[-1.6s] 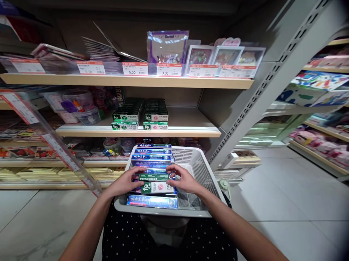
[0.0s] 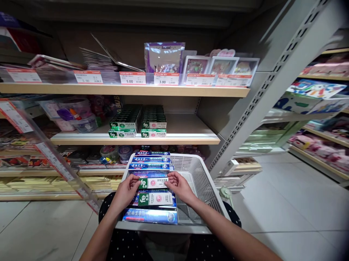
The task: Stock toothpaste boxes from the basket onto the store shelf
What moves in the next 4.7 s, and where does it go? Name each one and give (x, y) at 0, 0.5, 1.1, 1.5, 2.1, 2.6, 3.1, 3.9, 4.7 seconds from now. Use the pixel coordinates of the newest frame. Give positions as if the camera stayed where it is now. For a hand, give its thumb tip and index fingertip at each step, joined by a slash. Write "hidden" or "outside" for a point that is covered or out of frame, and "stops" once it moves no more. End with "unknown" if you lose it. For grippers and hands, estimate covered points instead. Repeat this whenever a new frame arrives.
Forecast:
green and white toothpaste box: (153, 183) (155, 180) (155, 130) stops
green and white toothpaste box: (155, 199) (155, 199) (155, 199) (155, 199) (155, 199) (155, 199) (155, 198) (155, 184) (157, 183)
left hand: (141, 181)/(140, 181) (140, 178)/(139, 176) (144, 128)/(143, 125) (144, 125)/(144, 122) (144, 125)/(143, 122) (141, 144)/(143, 136) (142, 214)/(149, 197) (144, 183)/(143, 177) (146, 181)/(143, 180)
right hand: (165, 182)/(168, 178) (166, 177)/(169, 171) (165, 128)/(168, 125) (165, 126)/(166, 123) (163, 125)/(166, 121) (169, 140)/(172, 131) (172, 212)/(162, 190) (168, 184)/(168, 175) (170, 179)/(171, 177)

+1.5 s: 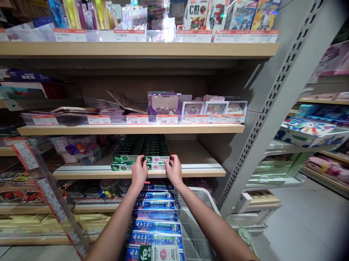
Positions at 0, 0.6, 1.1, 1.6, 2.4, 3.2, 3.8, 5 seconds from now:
green and white toothpaste box: (159, 254) (159, 254) (159, 254) (157, 253) (157, 230) (160, 230) (160, 230) (156, 162)
left hand: (146, 159)/(146, 155) (146, 158)/(146, 154) (143, 183)/(145, 173) outside/(151, 255) (145, 232)/(144, 222) (147, 230)/(144, 227) (146, 231)/(143, 226) (130, 200)/(131, 191)
right hand: (167, 160)/(168, 156) (166, 158)/(168, 152) (172, 179)/(175, 168) outside/(165, 244) (173, 235)/(172, 219) (174, 227)/(176, 222) (174, 229)/(176, 222) (176, 200)/(176, 193)

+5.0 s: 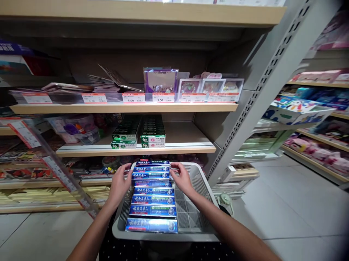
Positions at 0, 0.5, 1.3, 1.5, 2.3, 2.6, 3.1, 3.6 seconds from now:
blue toothpaste box: (152, 168) (152, 168) (152, 168) (152, 168) (152, 168) (152, 168) (156, 167) (194, 147)
left hand: (131, 171)/(132, 164) (139, 181)/(137, 173) (139, 181)/(137, 174) (141, 181)/(134, 169) (145, 211)/(150, 178) (144, 179)/(145, 172) (144, 169)/(145, 168) (177, 149)/(175, 145)
right hand: (171, 170)/(171, 165) (170, 180)/(170, 174) (171, 179)/(173, 175) (170, 181)/(172, 170) (168, 210)/(161, 177) (169, 183)/(169, 172) (169, 170)/(169, 171) (205, 148)/(211, 144)

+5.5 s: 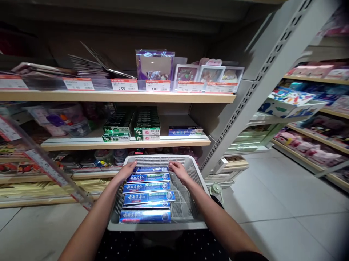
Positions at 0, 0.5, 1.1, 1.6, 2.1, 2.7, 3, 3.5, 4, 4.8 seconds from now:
blue toothpaste box: (152, 170) (152, 170) (151, 168) (158, 156) (187, 139) (185, 132) stops
left hand: (139, 161)/(140, 165) (137, 159)/(139, 161) (135, 165)/(137, 163) (144, 158)/(141, 152) (174, 138)/(172, 134) (171, 132)/(170, 131) (172, 132)/(169, 132) (152, 157)/(155, 153) (124, 184)/(127, 175) (132, 175)/(130, 171)
right hand: (168, 164)/(167, 165) (166, 165)/(164, 165) (165, 170)/(163, 167) (175, 157)/(176, 152) (204, 137)/(205, 131) (199, 133)/(201, 126) (198, 133)/(200, 125) (188, 155)/(189, 144) (169, 180)/(166, 170) (166, 172)/(166, 166)

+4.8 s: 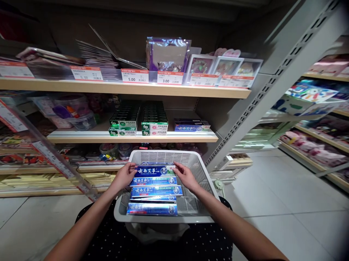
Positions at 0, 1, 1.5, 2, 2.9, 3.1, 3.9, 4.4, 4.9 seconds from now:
blue toothpaste box: (155, 171) (178, 145) (192, 132) (193, 130) stops
left hand: (139, 169)/(137, 166) (167, 147)/(164, 142) (182, 133)/(181, 128) (180, 131)/(179, 126) (183, 136)/(183, 125) (176, 153)/(180, 144) (138, 187)/(134, 175) (140, 189)/(139, 179) (140, 189)/(139, 182)
right hand: (174, 168)/(173, 161) (199, 146)/(201, 137) (207, 132)/(213, 126) (205, 132)/(212, 124) (201, 135)/(214, 122) (195, 155)/(202, 140) (177, 188)/(177, 178) (179, 185)/(180, 180) (179, 187)/(178, 185)

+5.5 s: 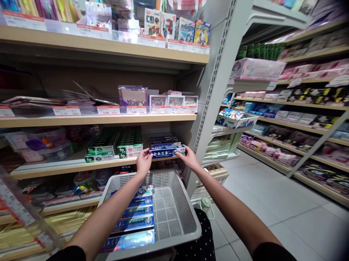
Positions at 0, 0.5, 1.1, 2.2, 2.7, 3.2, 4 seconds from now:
left hand: (152, 154)/(150, 149) (154, 150)/(153, 146) (153, 147)/(152, 146) (112, 186)/(112, 182) (115, 194)/(112, 190) (115, 196)/(114, 190) (119, 195)/(115, 193)
right hand: (177, 152)/(180, 145) (177, 149)/(181, 142) (176, 146)/(179, 140) (151, 183)/(152, 177) (147, 188)/(147, 193) (148, 188)/(147, 188) (150, 189)/(150, 186)

